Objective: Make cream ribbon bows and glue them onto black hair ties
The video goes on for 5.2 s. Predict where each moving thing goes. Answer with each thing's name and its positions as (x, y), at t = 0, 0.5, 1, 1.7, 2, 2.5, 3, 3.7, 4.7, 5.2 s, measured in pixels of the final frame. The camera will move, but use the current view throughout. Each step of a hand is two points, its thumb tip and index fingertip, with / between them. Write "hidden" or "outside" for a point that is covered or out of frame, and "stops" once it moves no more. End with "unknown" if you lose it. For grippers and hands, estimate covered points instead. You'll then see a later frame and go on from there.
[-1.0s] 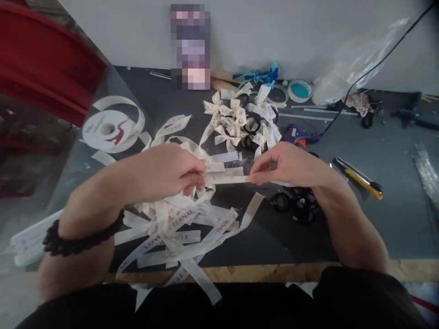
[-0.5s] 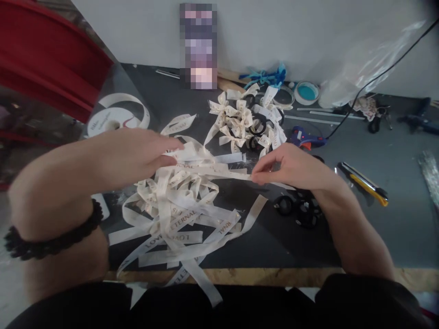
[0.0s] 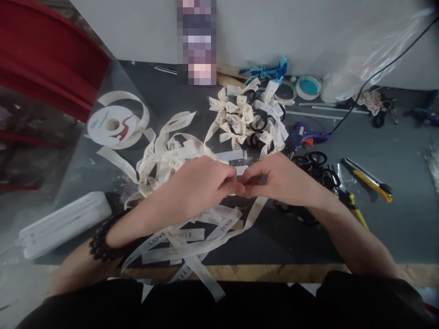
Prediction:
cream printed ribbon strip: (239, 186) (232, 194) (231, 187) (230, 181) (229, 177) (230, 171) (229, 167) (232, 173) (227, 170) (240, 190)
left hand: (230, 183)/(222, 195) (218, 190)/(209, 205) (193, 183)/(193, 197) (198, 177)/(193, 189) (196, 174)/(192, 182) (193, 168)/(193, 176) (197, 167)/(193, 173) (198, 178)/(193, 182) (215, 169)/(206, 175) (221, 188)/(216, 186)
right hand: (236, 192)/(241, 195) (243, 197)/(246, 200) (251, 190)/(256, 194) (252, 183)/(254, 188) (254, 179)/(255, 183) (254, 174)/(258, 174) (255, 169)/(256, 167) (260, 174)/(261, 175) (242, 178)/(240, 174) (265, 198)/(263, 191)

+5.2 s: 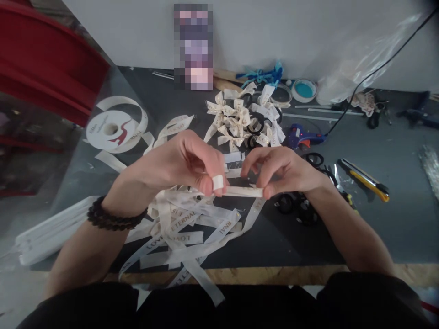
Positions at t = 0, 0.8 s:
cream printed ribbon strip: (237, 191) (231, 157)
left hand: (218, 190)/(213, 188) (229, 145)/(210, 156)
right hand: (262, 199)/(260, 192) (261, 167)/(261, 168)

